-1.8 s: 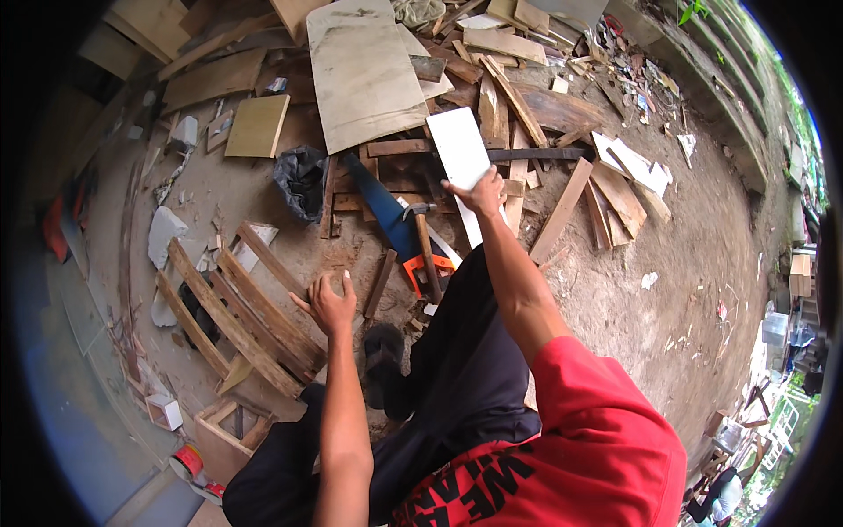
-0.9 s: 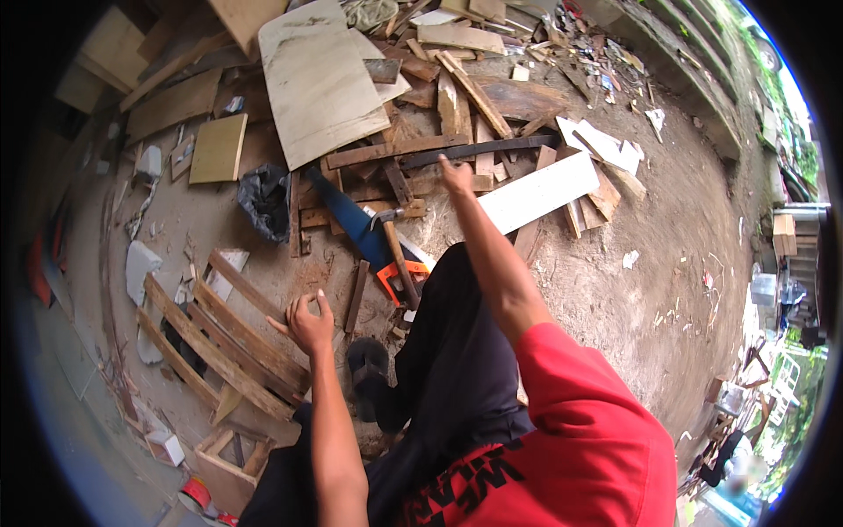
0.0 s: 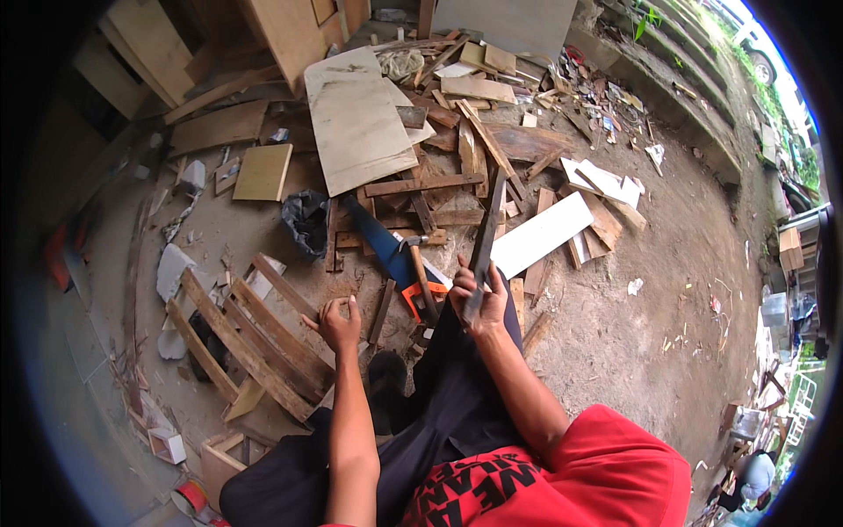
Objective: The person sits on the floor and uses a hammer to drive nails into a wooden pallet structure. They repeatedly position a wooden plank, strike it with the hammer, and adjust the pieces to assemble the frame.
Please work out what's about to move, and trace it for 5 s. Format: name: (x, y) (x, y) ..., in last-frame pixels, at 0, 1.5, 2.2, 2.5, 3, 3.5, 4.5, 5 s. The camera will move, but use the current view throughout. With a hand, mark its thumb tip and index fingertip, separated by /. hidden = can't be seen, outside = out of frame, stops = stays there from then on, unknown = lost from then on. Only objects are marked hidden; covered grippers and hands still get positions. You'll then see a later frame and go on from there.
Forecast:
long black wooden plank: (485, 240) (284, 266) (437, 180) (466, 170) (480, 187) stops
left hand: (353, 297)/(349, 302) (288, 286)/(286, 267) (331, 310)/(305, 300) (344, 323)/(310, 305) (340, 327)/(315, 311) (347, 326)/(309, 308) (353, 339)/(310, 312) (351, 344)/(307, 316)
right hand: (493, 263)/(465, 255) (384, 382)/(389, 363) (428, 228)/(434, 235) (432, 239)/(453, 221) (427, 250)/(434, 247) (427, 268)/(435, 261) (455, 225)/(452, 213) (423, 212)/(424, 190)

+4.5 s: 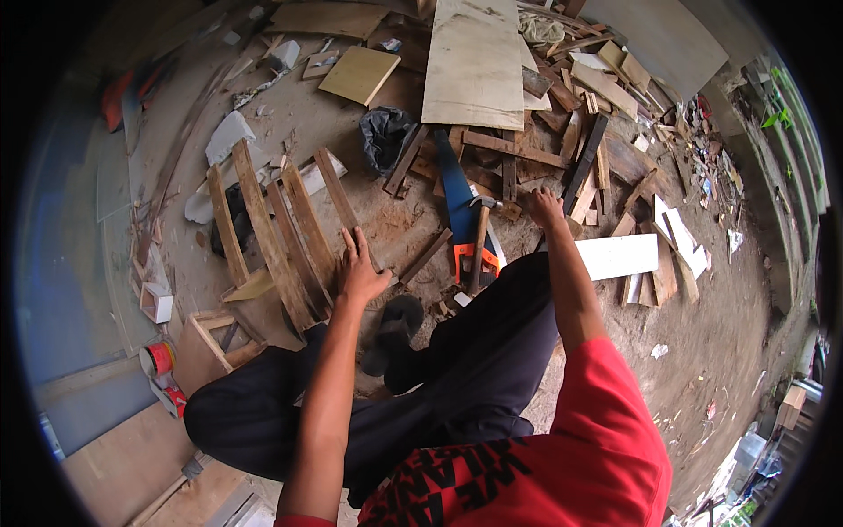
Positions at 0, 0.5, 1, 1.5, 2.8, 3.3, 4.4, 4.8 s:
short dark brown wooden slat: (514, 149) (514, 149) (522, 173) (560, 200) (331, 228) stops
left hand: (387, 272)/(356, 226) (382, 275)/(350, 229) (384, 273)/(354, 226) (387, 254)/(353, 222) (352, 233)/(345, 225) (348, 234)/(341, 227) (360, 236)/(339, 238) (356, 232)/(342, 241)
right hand: (531, 206)/(534, 193) (510, 179)/(519, 158) (481, 180)/(482, 166) (627, 245)/(624, 226) (362, 274)/(368, 266) (358, 289)/(371, 262) (405, 265)/(407, 255) (410, 277)/(412, 266)

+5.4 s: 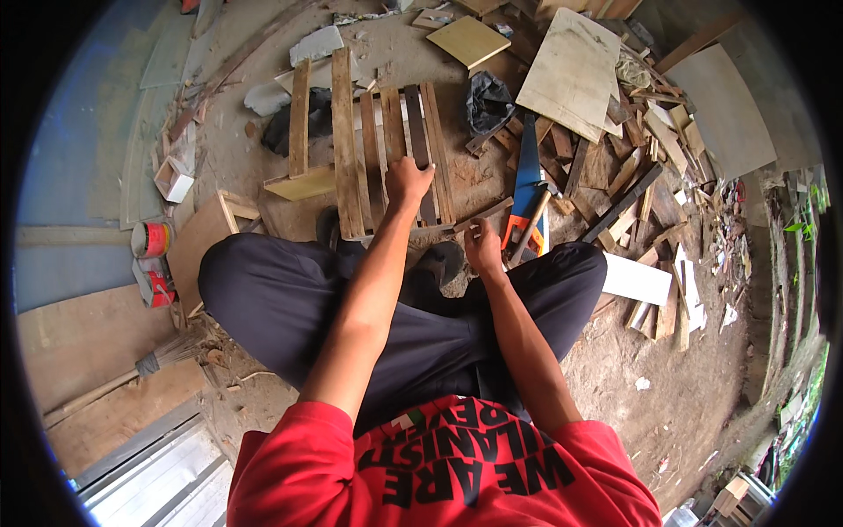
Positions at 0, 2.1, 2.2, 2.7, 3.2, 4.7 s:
left hand: (434, 166)/(416, 171) (427, 164)/(411, 139) (425, 162)/(413, 138) (428, 175)/(416, 151) (432, 179)/(422, 157) (387, 188)/(379, 184)
right hand: (469, 229)/(474, 220) (451, 175)/(466, 166) (452, 152)/(468, 146) (413, 122)/(440, 118) (418, 123)/(442, 122) (487, 215)/(498, 214)

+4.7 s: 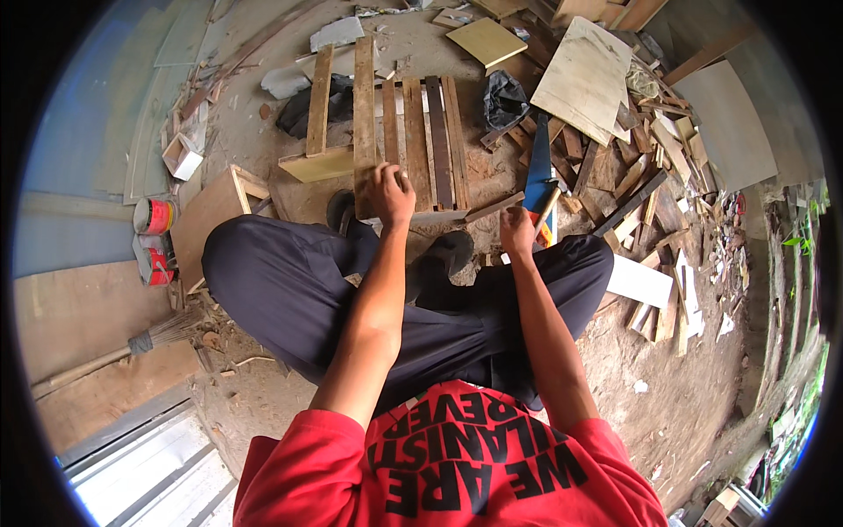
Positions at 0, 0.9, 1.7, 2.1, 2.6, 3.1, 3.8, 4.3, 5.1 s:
short dark brown wooden slat: (440, 142) (453, 129) hidden hidden hidden hidden (428, 135) (432, 140) (442, 149)
slatted wooden pallet frame: (377, 134) (392, 135) (460, 86) (504, 75) (514, 86) (486, 81) (359, 125) (371, 125) (384, 132)
left hand: (404, 173)/(396, 168) (381, 156)/(383, 166) (497, 160)/(477, 134) (537, 171)/(517, 139) (550, 170)/(532, 150) (531, 167)/(523, 158) (369, 167)/(356, 175) (375, 174)/(345, 176) (455, 162)/(435, 137)
right hand: (501, 207)/(510, 207) (447, 172)/(460, 148) (524, 138)/(518, 151) (545, 153)/(544, 153) (557, 173)/(555, 159) (544, 154)/(528, 156) (420, 184)/(427, 156) (446, 169)/(453, 189) (496, 222)/(500, 228)

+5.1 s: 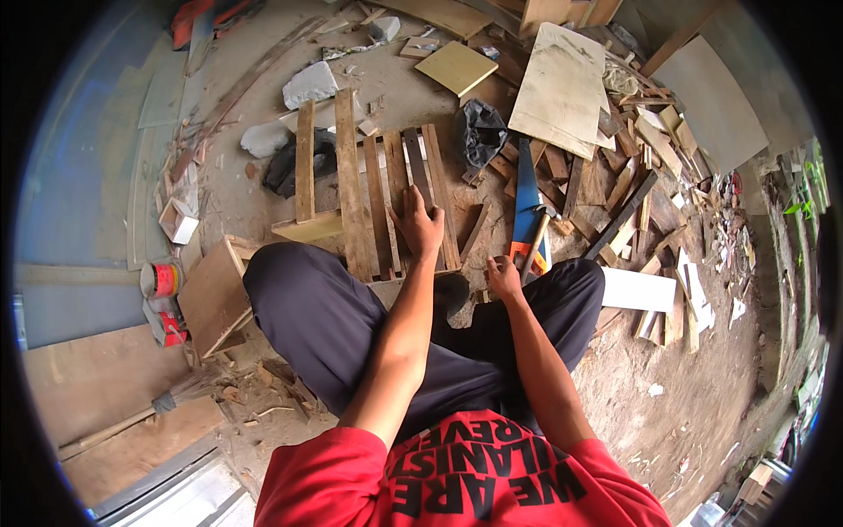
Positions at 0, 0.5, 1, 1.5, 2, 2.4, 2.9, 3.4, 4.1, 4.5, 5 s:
short dark brown wooden slat: (423, 195) (417, 193) (416, 195) (423, 198) (425, 198) (428, 198) (426, 196) (428, 195) (432, 195) (410, 184) (383, 187)
claw hammer with wooden handle: (536, 241) (536, 241) (536, 239) (540, 239) (452, 203) (456, 220) (465, 165) (486, 140) (514, 241) (526, 227) (487, 220)
left hand: (437, 208)/(414, 185) (432, 206)/(409, 184) (429, 207)/(405, 185) (422, 216)/(393, 207) unknown
right hand: (487, 259)/(492, 263) (467, 269)/(474, 269) (509, 247)/(518, 251) (546, 252)/(539, 252) (460, 232)/(463, 234) (460, 241)/(465, 242) (453, 201)/(453, 208) (466, 181)/(463, 193) (513, 255)/(510, 273) (522, 242)/(516, 260) (457, 251)/(481, 254)

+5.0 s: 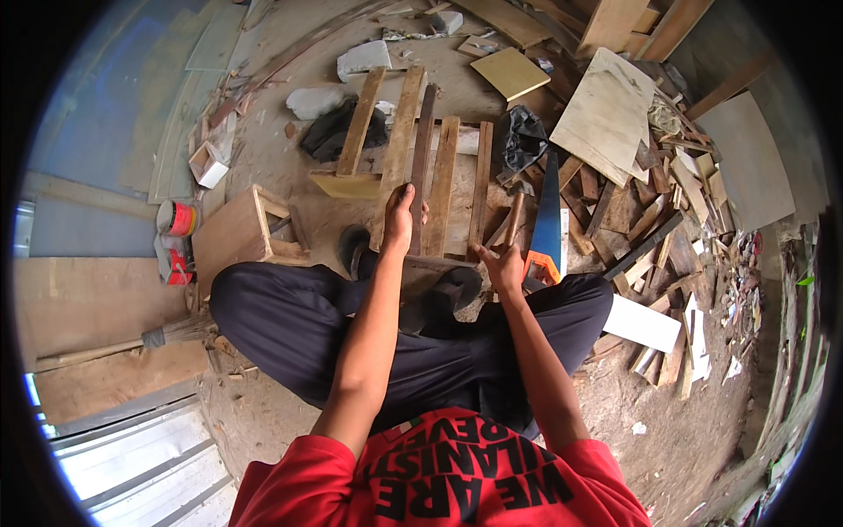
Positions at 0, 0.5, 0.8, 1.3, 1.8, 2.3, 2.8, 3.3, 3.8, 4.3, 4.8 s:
short dark brown wooden slat: (420, 169) (390, 167) (378, 172) (335, 236) (383, 246) (378, 245) (362, 237) stops
slatted wooden pallet frame: (411, 165) (404, 139) (409, 129) stops
claw hammer with wooden handle: (514, 221) (510, 170) (508, 133) (465, 186) (409, 243) (423, 241) (408, 250) (408, 249) (369, 182) stops
left hand: (407, 183)/(420, 186) (372, 186)/(393, 188) (381, 218)/(367, 211) (335, 259)/(320, 247) (349, 246)/(343, 243) (380, 253)/(371, 249) (352, 250)/(338, 248) (351, 247)/(343, 240) (338, 251)/(328, 244) stops
right hand: (479, 245)/(501, 254) (477, 193)/(498, 194) (493, 154)/(511, 158) (453, 212)/(464, 218) (415, 264)/(425, 270) (429, 262)/(439, 273) (417, 265)/(426, 282) (418, 266)/(428, 281) (364, 224)/(364, 247) (360, 214)/(369, 243) (369, 211)/(375, 240)

